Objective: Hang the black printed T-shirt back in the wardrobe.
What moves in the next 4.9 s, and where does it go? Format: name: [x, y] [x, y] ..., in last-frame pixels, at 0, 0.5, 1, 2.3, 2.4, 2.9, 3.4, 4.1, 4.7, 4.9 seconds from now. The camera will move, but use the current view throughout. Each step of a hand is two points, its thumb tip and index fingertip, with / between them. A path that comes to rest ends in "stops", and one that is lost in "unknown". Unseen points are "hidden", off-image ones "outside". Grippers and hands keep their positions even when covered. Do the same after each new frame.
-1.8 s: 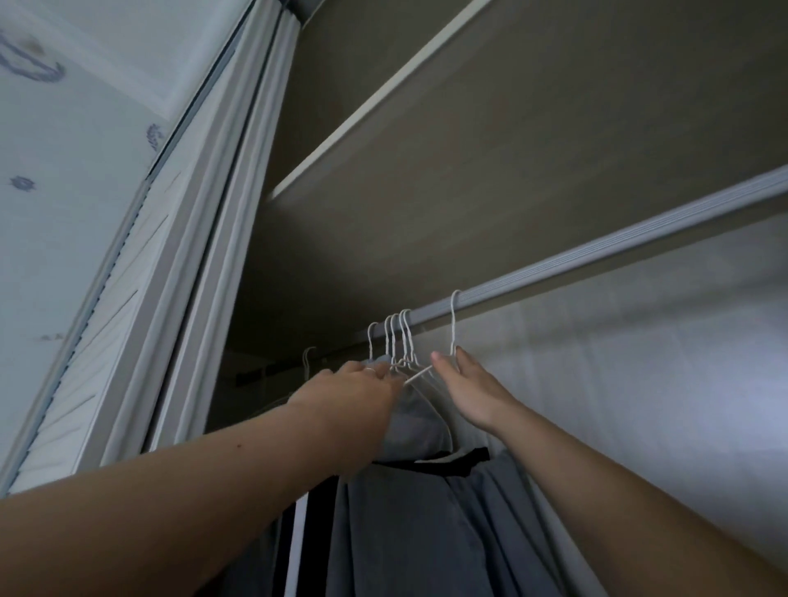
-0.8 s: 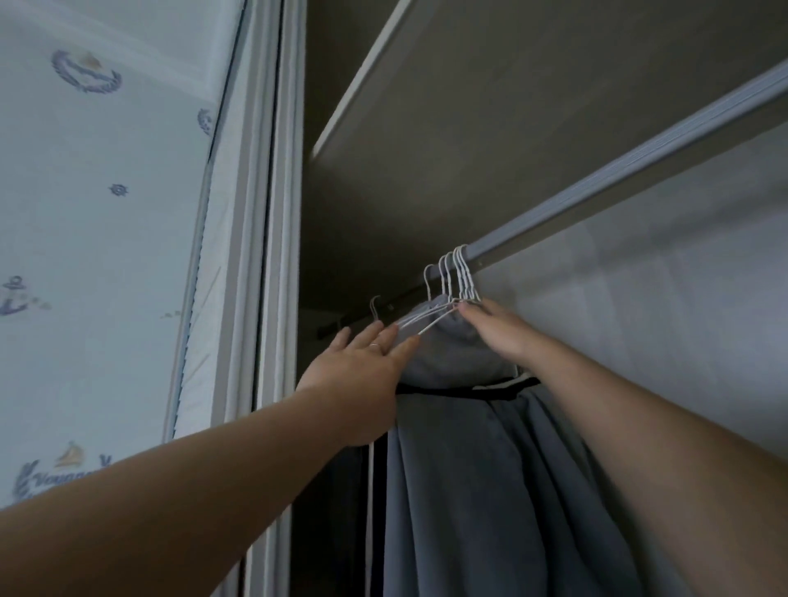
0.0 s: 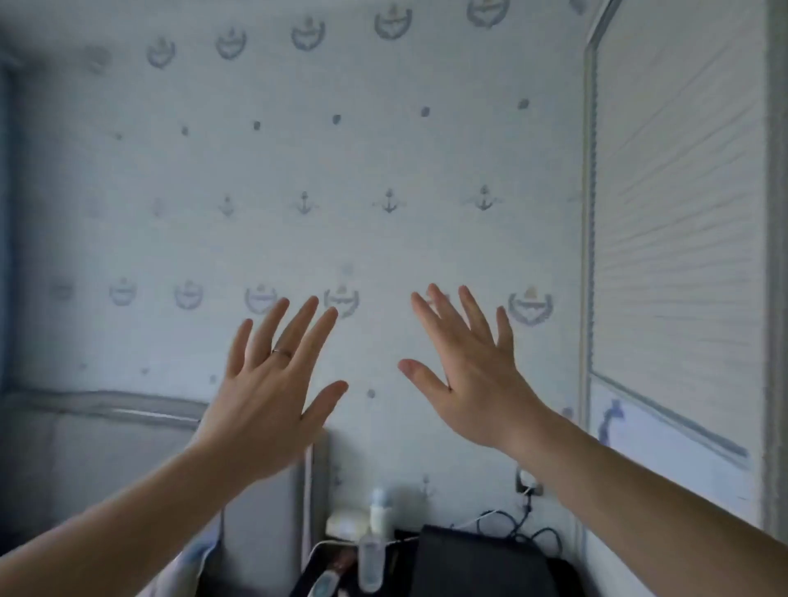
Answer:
right hand: [408, 355]/[418, 288] outside unknown

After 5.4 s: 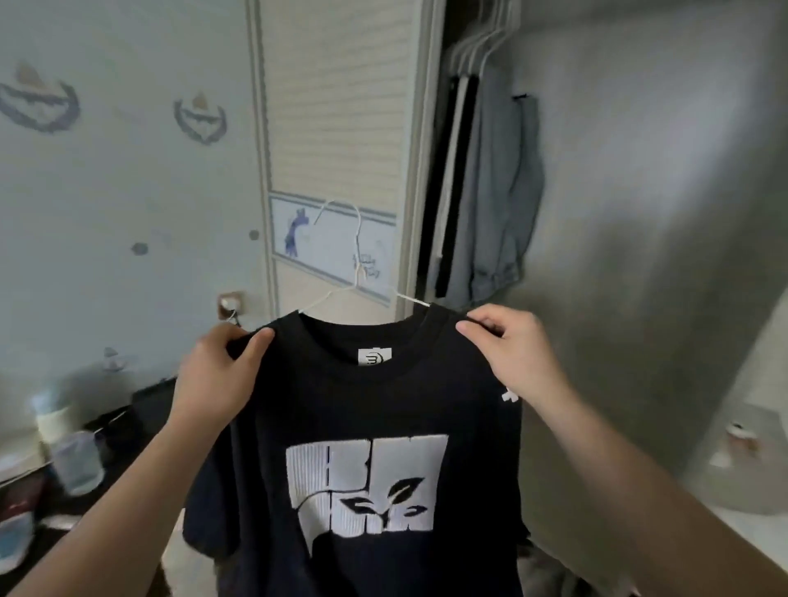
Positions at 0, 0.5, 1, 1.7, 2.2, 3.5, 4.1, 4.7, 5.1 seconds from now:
black printed T-shirt on a hanger: [367, 486] [485, 345] [596, 250] [669, 138] [638, 118] [764, 135] outside [709, 179] [709, 179]
left hand: [266, 329]/[257, 349] [430, 194]/[419, 215] [562, 100]/[548, 121] [633, 27]/[629, 44] [643, 0]/outside outside outside [778, 62]/outside [732, 252]/outside
right hand: [460, 324]/[460, 330] [598, 199]/[593, 198] [724, 64]/[720, 69] outside outside [768, 61]/outside outside outside [719, 308]/outside

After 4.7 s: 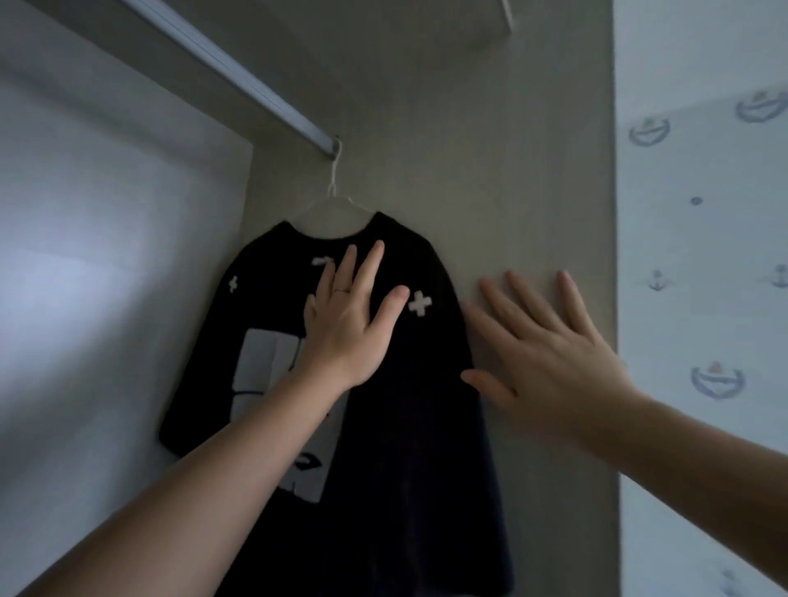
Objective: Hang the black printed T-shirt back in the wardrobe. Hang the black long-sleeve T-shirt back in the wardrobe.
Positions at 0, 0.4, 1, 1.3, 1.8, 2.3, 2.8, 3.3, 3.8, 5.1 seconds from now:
left hand: [401, 284]/[380, 239] outside/[719, 534] unknown
right hand: [469, 376]/[479, 318] outside unknown

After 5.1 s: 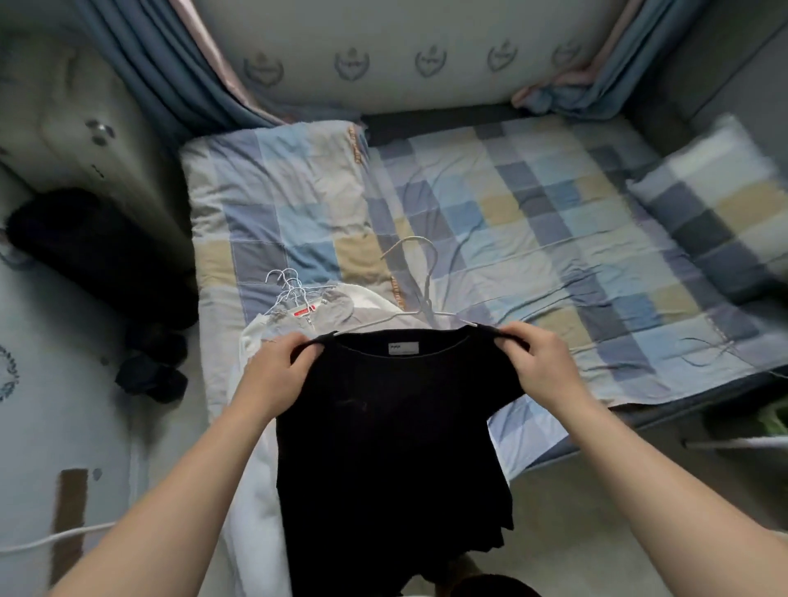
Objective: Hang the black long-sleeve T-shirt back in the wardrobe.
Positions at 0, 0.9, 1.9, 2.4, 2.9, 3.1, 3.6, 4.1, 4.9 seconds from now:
black long-sleeve T-shirt on a hanger: [394, 449] [741, 551] outside hidden hidden hidden hidden hidden hidden
left hand: [320, 344]/[312, 360] outside outside unknown
right hand: [499, 341]/[489, 338] outside unknown

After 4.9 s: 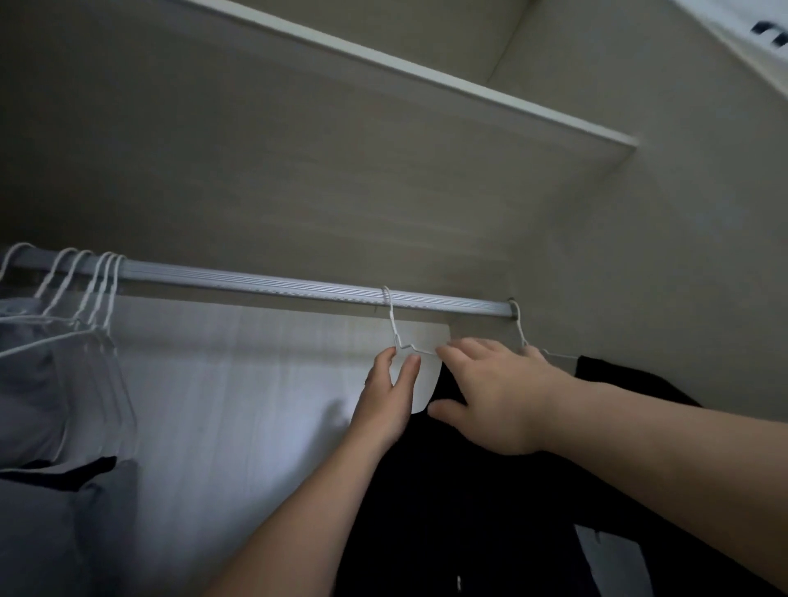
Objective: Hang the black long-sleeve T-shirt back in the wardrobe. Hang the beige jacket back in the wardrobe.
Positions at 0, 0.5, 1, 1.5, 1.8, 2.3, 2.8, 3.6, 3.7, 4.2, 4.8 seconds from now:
black long-sleeve T-shirt on a hanger: [456, 517] [551, 527] [617, 516] [620, 546] outside stops
left hand: [418, 350]/[403, 344] [486, 348]/[470, 352] [555, 357]/[527, 357] [547, 374]/[520, 367] [676, 444]/[625, 383] unknown
right hand: [427, 398]/[436, 343] [521, 446]/[515, 353] [598, 444]/[577, 360] [624, 456]/[622, 390] outside/[768, 444] unknown

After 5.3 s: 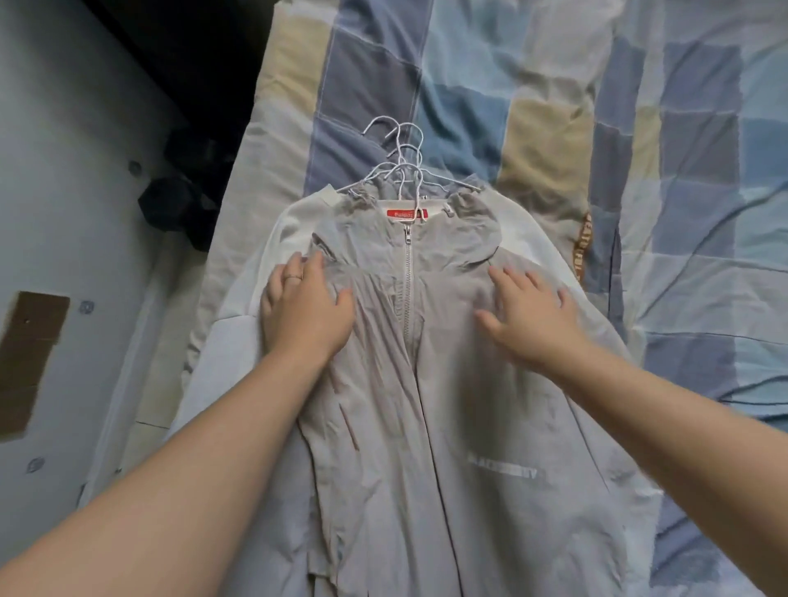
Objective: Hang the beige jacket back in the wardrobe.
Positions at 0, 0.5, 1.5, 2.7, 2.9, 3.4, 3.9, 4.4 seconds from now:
beige zip jacket on a hanger: [425, 425] [430, 410] outside hidden hidden hidden hidden hidden
left hand: [342, 283]/[317, 249] [352, 242]/[323, 243] unknown
right hand: [478, 304]/[492, 262] [481, 259]/[488, 227] unknown

